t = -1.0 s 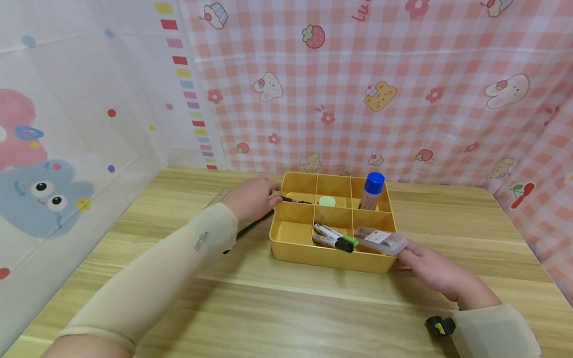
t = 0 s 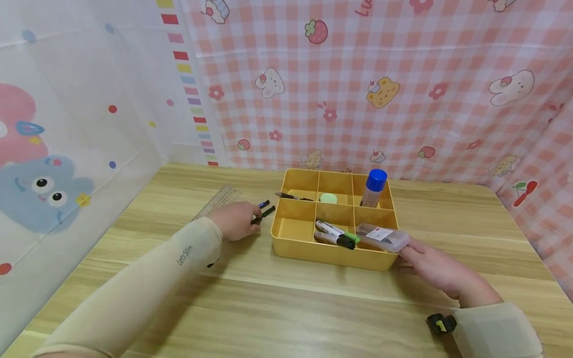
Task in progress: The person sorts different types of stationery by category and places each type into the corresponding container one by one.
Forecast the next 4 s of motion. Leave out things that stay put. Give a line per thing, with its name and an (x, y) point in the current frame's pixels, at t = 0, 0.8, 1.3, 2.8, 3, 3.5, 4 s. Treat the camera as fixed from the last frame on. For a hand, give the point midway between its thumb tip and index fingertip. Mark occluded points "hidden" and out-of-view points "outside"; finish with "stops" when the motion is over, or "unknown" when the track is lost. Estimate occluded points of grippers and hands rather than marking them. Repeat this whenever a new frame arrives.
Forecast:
solid black pen: (257, 220) (256, 219) (256, 220) (256, 220) (256, 220) (257, 219) (261, 209)

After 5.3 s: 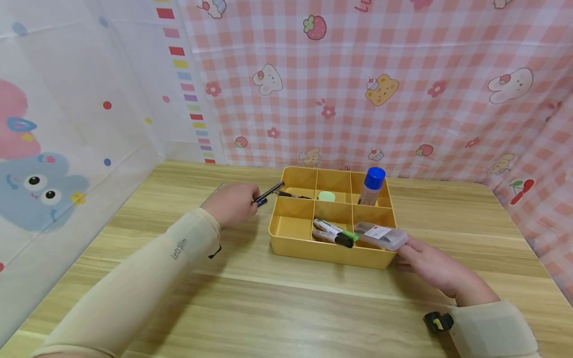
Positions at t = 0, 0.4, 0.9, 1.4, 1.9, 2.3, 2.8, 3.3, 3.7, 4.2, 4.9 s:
solid black pen: (266, 194) (267, 195) (268, 196) (270, 193) (273, 191) (275, 191) (277, 190) (280, 190) (284, 189) (290, 195) (292, 206)
left hand: (256, 203) (257, 203) (258, 203) (260, 202) (262, 201) (264, 201) (265, 200) (268, 201) (272, 200) (278, 204) (278, 213)

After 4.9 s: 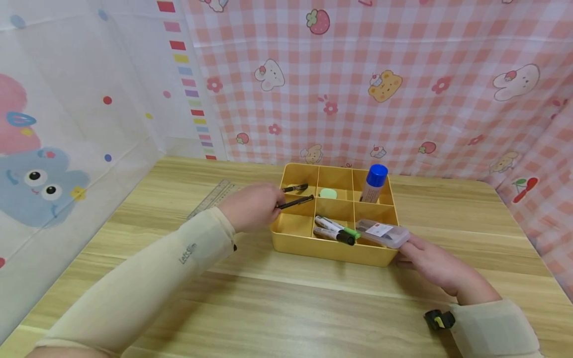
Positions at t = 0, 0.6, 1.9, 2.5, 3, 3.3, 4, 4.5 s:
solid black pen: (294, 203) (294, 206) (295, 208) (289, 204) (285, 195) (278, 192) (265, 197) (263, 196)
left hand: (280, 211) (281, 214) (281, 215) (275, 211) (271, 204) (264, 202) (250, 207) (250, 206)

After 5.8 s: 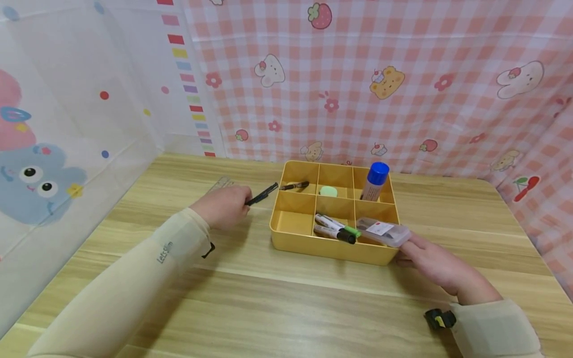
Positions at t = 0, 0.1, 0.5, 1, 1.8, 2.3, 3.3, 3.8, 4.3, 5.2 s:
solid black pen: (261, 194) (261, 195) (261, 197) (261, 196) (264, 195) (265, 192) (280, 188) (289, 185) (288, 185) (293, 189)
left hand: (250, 205) (250, 205) (250, 207) (250, 206) (254, 206) (255, 205) (269, 200) (277, 191) (275, 185) (286, 190)

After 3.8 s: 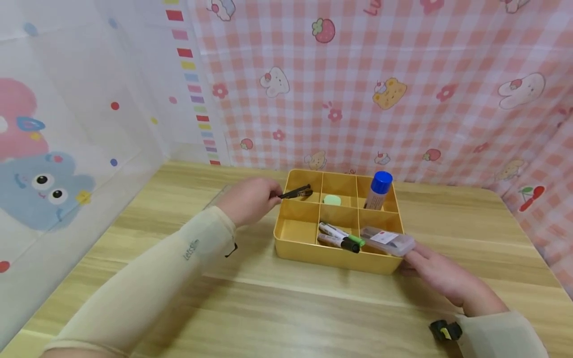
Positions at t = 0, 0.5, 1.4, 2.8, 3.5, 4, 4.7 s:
blue pen: (266, 205) (266, 205) hidden (253, 211) (249, 191) (258, 183) (267, 180)
left hand: (281, 198) (280, 193) (290, 197) (233, 219) (233, 205) (241, 201) (250, 198)

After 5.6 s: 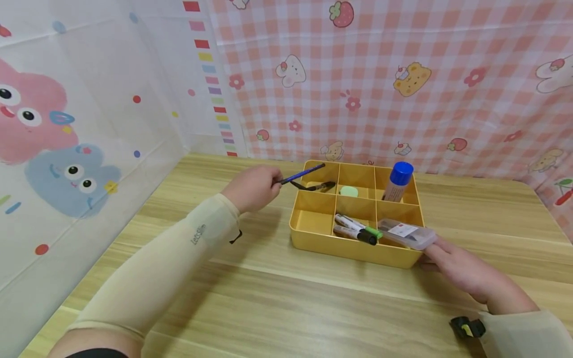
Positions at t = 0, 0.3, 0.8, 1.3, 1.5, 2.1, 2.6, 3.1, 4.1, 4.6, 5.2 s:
solid black pen: (302, 187) (302, 187) (302, 187) (302, 187) (301, 184) (310, 186) (312, 185) stops
blue pen: (300, 174) (306, 178) (311, 184) (313, 187) stops
left hand: (280, 187) (285, 186) (291, 186) (295, 187) (294, 183) (297, 185) (299, 187) (300, 188) (301, 188) (294, 185) (267, 191)

